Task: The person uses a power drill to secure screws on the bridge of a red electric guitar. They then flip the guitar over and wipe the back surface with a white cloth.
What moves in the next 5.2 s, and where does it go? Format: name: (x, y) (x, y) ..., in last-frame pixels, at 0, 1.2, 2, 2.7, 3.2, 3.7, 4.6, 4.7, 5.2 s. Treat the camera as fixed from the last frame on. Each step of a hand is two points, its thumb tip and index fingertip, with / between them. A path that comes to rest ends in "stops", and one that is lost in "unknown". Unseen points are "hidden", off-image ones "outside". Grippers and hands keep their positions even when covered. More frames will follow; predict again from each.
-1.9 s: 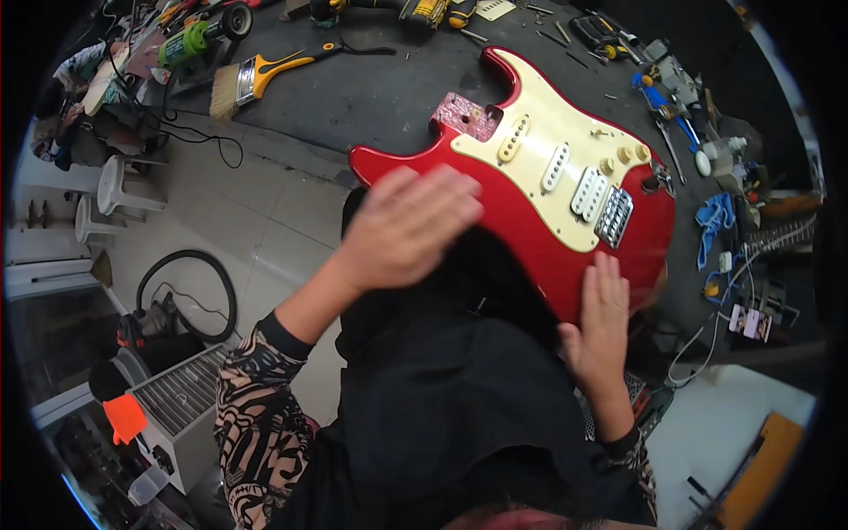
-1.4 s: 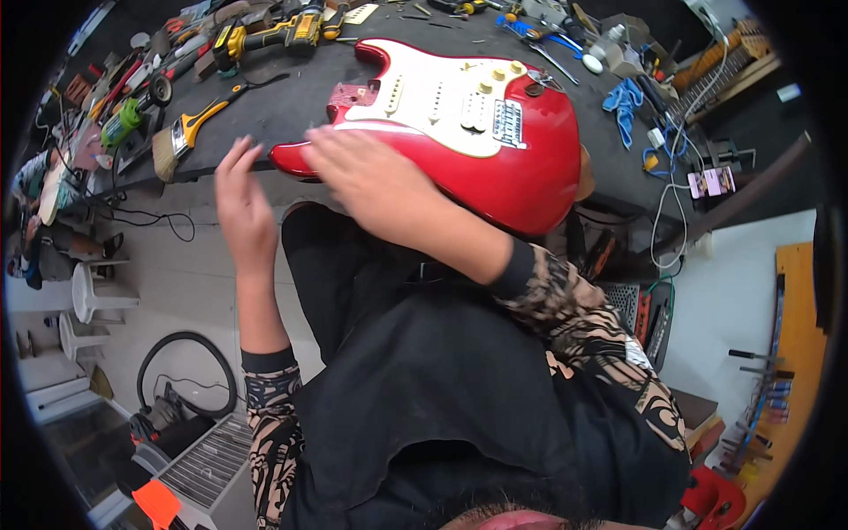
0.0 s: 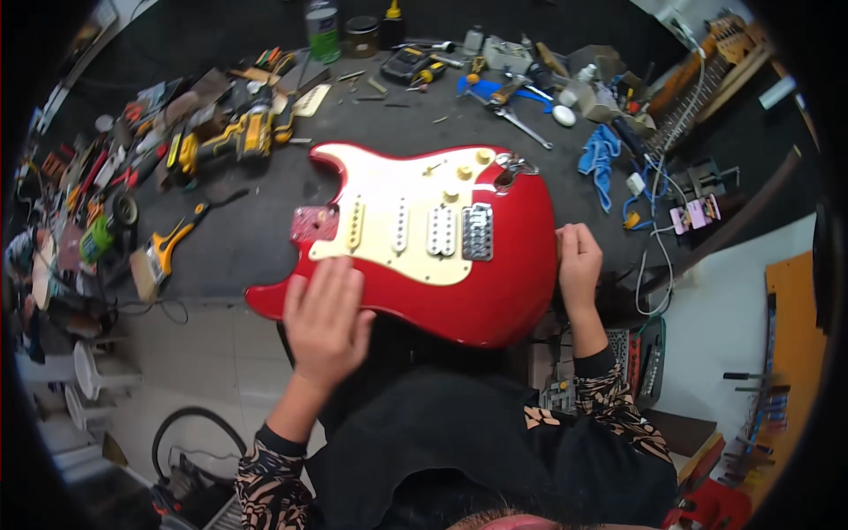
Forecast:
red electric guitar body: (424, 238) (423, 237) (448, 233) (427, 229) stops
black guitar strap with brown leather ends: hidden hidden (564, 269) (547, 333) (549, 369) (463, 412) (371, 367) (317, 368) (335, 409)
left hand: (367, 311)/(353, 271) (509, 376)/(536, 363) (407, 328)/(410, 283) (410, 305)/(427, 275) (523, 397)/(524, 342) (215, 438)/(205, 412) (161, 430)/(154, 417) (156, 434)/(150, 420) (380, 437)/(377, 432)
right hand: (568, 226)/(559, 238) (507, 251)/(518, 204) (568, 258)/(571, 248) (537, 358)/(529, 351) (584, 326)/(570, 287) (635, 305)/(623, 284) (546, 293)/(554, 257) (570, 274)/(569, 261) (307, 376)/(308, 377)

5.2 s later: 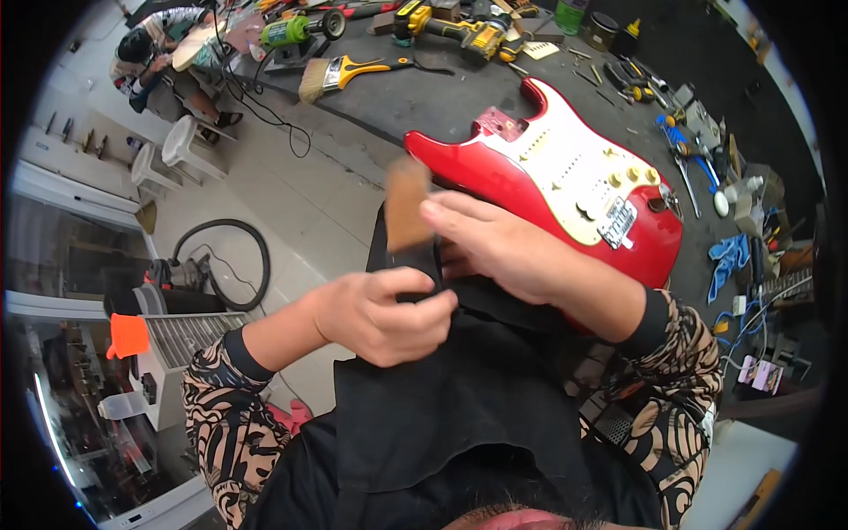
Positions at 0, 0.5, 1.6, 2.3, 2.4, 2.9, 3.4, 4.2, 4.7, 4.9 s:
red electric guitar body: (570, 185) (570, 185) (532, 198) (517, 193) (518, 195) (533, 179) (574, 214) stops
black guitar strap with brown leather ends: (417, 258) (377, 208) (401, 190) (415, 220) (419, 221) (388, 175) (645, 343) (649, 330) stops
left hand: (422, 323)/(424, 316) (349, 209)/(346, 196) (389, 149)/(389, 149) (396, 172)/(392, 162) (395, 171)/(389, 162) (395, 185)/(379, 149) (421, 182)/(464, 159) (426, 192)/(464, 157) (414, 193)/(444, 164) (438, 217)/(455, 176)
right hand: (429, 204)/(413, 220) (372, 128)/(374, 130) (405, 138)/(407, 143) (404, 173)/(411, 146) (408, 174)/(411, 143) (474, 259)/(437, 217) (664, 318)/(662, 313) (631, 338)/(663, 303) (630, 331)/(663, 305) (628, 329)/(662, 304)

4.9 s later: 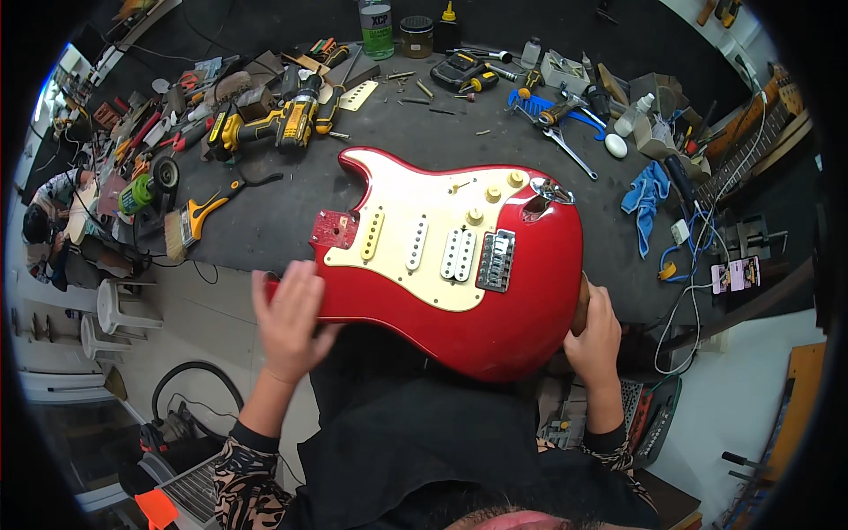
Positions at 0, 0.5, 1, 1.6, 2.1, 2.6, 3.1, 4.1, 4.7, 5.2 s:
red electric guitar body: (448, 260) (456, 261) (472, 171) (475, 180) (455, 219) (459, 241) (471, 235) (406, 357) (532, 286) (426, 200)
black guitar strap with brown leather ends: (580, 307) (592, 295) (268, 271) (600, 279) (605, 291) (633, 310) (581, 319) (207, 225) (222, 457) (528, 214)
left hand: (333, 315)/(324, 280) (307, 289)/(318, 243) (274, 191)/(284, 139) (276, 121)/(282, 105) (279, 149)/(312, 151) (298, 153)/(325, 153) (304, 154)/(329, 140) (683, 104)/(592, 71) (721, 248)/(649, 196) (581, 99)/(556, 92)
right hand: (560, 315)/(582, 276) (567, 303)/(595, 295) (603, 218)/(608, 211) (639, 182)/(628, 204) (656, 203)/(639, 225) (663, 227)/(651, 241) (717, 229)/(681, 264) (550, 227)/(531, 209) (482, 437)/(481, 313) (637, 152)/(654, 130)

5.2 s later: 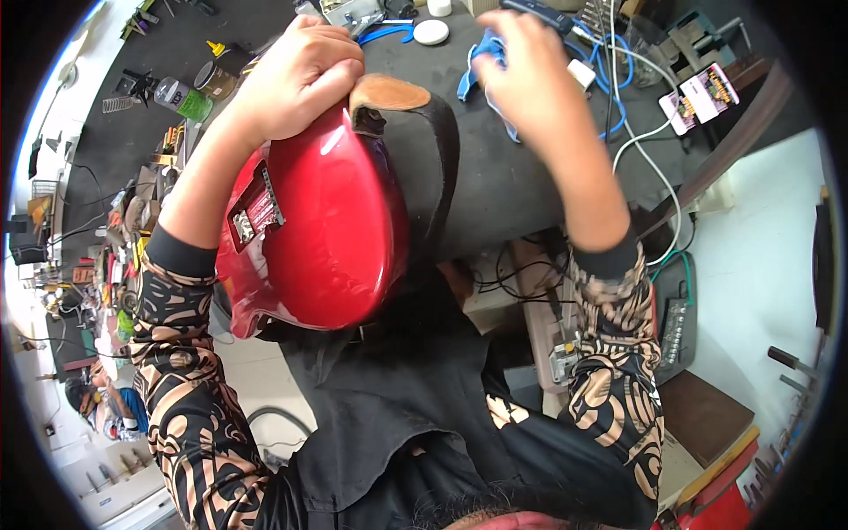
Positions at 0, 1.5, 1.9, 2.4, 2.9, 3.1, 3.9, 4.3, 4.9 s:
red electric guitar body: (311, 219) (341, 216) (359, 216) (312, 206) (325, 208) stops
black guitar strap with brown leather ends: (444, 159) (460, 173) (496, 197) (485, 171) (210, 292) stops
small clear spray bottle: (439, 5) (439, 5) (439, 5) (439, 5) (439, 5) (404, 19) (117, 321) (202, 297) (209, 269)
left hand: (350, 71)/(339, 75) (385, 89)/(364, 96) (414, 104)/(391, 111) (376, 250)/(377, 190) (243, 341)/(232, 328) (237, 341)/(222, 328) (218, 314)/(185, 289) (248, 300)/(197, 251) (222, 278)/(203, 232)
right hand: (475, 58)/(486, 23) (436, 155)/(435, 103) (474, 172)/(462, 135) (517, 177)/(514, 126) (461, 7)/outside (449, 5)/outside (246, 180)/(261, 155) (233, 282)/(236, 255) (530, 119)/(522, 111)

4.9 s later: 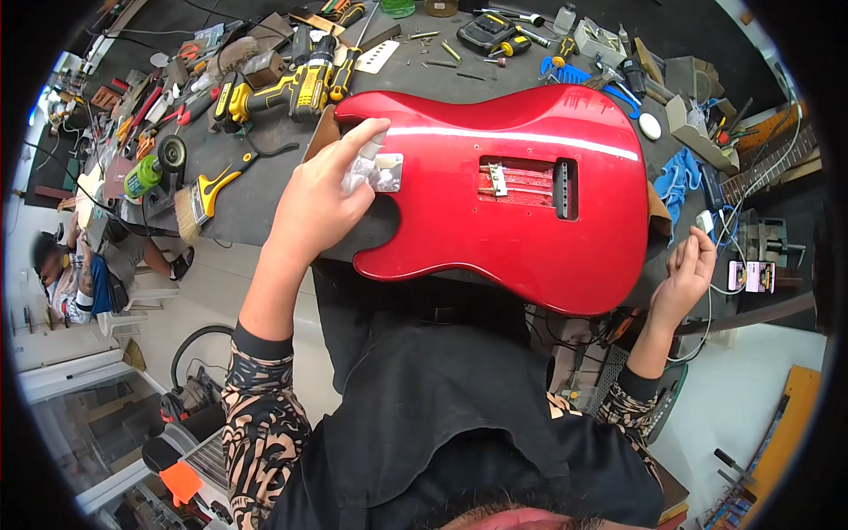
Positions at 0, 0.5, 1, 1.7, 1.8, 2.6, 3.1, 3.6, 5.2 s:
small clear spray bottle: (363, 162) (377, 266) (526, 265) (578, 92) (617, 95) (673, 108) stops
left hand: (365, 181)/(386, 117) (382, 276)/(417, 222) (515, 282)/(588, 246) (576, 123)/(614, 67) (611, 129)/(635, 54) (286, 80)/(286, 74) (116, 48)/(116, 40) unknown
right hand: (695, 237)/(691, 226) (682, 247)/(679, 238) (680, 253)/(678, 245) (693, 248)/(693, 237) (695, 211)/(692, 194) (666, 101)/(682, 97) (708, 16)/(705, 18) outside (672, 200)/(649, 174)

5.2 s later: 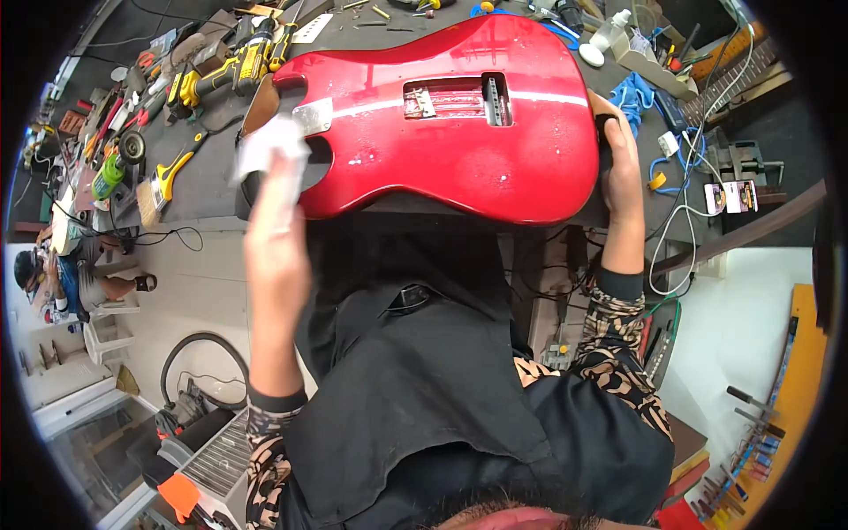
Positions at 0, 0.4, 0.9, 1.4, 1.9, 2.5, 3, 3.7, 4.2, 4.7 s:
red electric guitar body: (444, 119) (441, 108) (452, 135) (429, 126) (443, 146) (441, 136) (441, 132) (455, 126) (458, 126) (450, 131)
black guitar strap with brown leather ends: (258, 113) (234, 166) (531, 132) (222, 171) (228, 164) (225, 172) (229, 169) (252, 183) (261, 180) (252, 149)
white wiping cloth: (272, 152) (587, 139) (552, 37) (598, 117) (555, 73) (556, 100) (421, 172) (434, 149) (349, 78) (295, 65)
left hand: (259, 221)/(243, 187) (569, 194)/(580, 146) (546, 82)/(548, 52) (579, 161)/(585, 133) (531, 87)/(552, 56) (534, 121)/(555, 77) (394, 210)/(407, 151) (437, 205)/(425, 152) (364, 98)/(351, 63) (305, 67)/(292, 50)
right hand: (620, 112)/(592, 95) (610, 111)/(578, 87) (600, 114)/(574, 91) (557, 135)/(570, 109) (578, 123)/(576, 115) (576, 120)/(571, 111) (592, 113)/(572, 112) (600, 111)/(579, 106) (605, 115)/(582, 109) (601, 118)/(581, 110)

